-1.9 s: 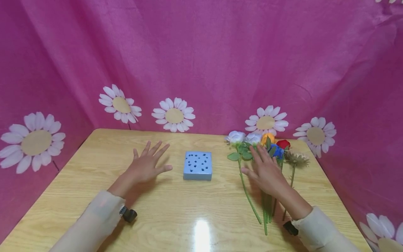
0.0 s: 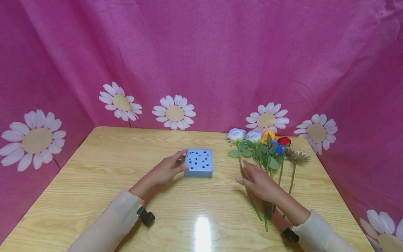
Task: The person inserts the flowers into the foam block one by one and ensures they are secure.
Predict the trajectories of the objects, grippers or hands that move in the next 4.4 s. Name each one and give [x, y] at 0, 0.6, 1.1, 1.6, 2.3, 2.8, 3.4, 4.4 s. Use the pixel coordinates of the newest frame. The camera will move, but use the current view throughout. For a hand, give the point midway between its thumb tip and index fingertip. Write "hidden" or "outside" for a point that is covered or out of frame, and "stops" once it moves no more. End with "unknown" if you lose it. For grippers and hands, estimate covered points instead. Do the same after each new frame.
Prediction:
pale lavender-white rose: [242, 169] [242, 169] [242, 169] [241, 168] [243, 168] [239, 168] [237, 168] [230, 151]
right hand: [241, 166] [242, 172] [242, 177] [243, 180] [245, 177] [240, 179] [238, 179] [231, 167]

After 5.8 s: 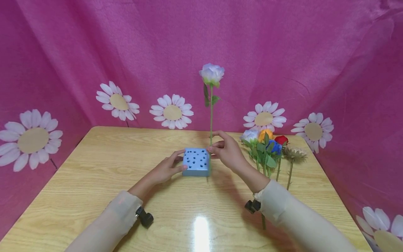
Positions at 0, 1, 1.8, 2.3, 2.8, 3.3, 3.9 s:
pale lavender-white rose: [212, 115] [203, 99] [197, 94] [195, 95] [193, 100] [193, 103] [192, 104]
right hand: [210, 141] [200, 129] [195, 124] [193, 125] [192, 127] [191, 130] [191, 132]

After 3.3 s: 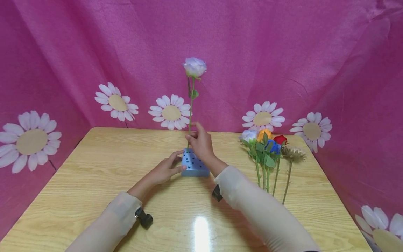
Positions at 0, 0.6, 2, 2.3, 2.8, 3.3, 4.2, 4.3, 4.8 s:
right hand: [190, 130] [190, 133] [192, 137] [196, 139] [201, 143] [204, 148] [211, 152] [213, 152] [222, 155]

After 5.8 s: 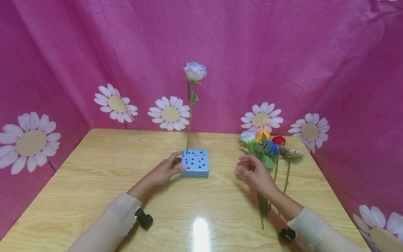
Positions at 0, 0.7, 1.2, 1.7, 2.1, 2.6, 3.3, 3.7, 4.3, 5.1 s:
pale lavender-white rose: [256, 171] [256, 171] [256, 171] [254, 170] [254, 171] [252, 170] [252, 169] [248, 168] [245, 168] [242, 164]
right hand: [238, 162] [252, 168] [257, 174] [257, 176] [256, 177] [255, 177] [251, 174] [248, 173] [244, 176] [242, 177]

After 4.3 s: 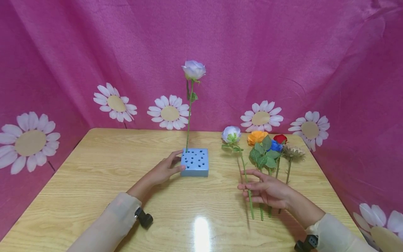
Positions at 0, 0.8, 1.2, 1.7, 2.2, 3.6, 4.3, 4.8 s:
pale lavender-white rose: [244, 167] [241, 163] [239, 159] [236, 151] [231, 143] [223, 112] [214, 102] [212, 99]
right hand: [244, 175] [242, 176] [239, 174] [236, 169] [231, 162] [219, 139] [209, 135] [206, 133]

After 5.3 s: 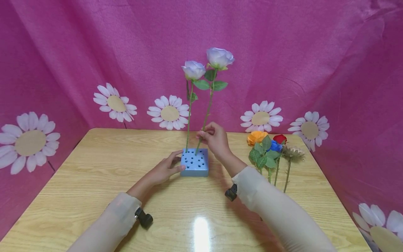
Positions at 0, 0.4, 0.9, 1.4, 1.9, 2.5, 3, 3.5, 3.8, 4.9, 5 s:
pale lavender-white rose: [212, 97] [208, 98] [206, 100] [204, 102] [203, 102] [203, 103] [200, 105] stops
right hand: [203, 131] [202, 132] [201, 134] [199, 136] [198, 139] [197, 141] [197, 143] stops

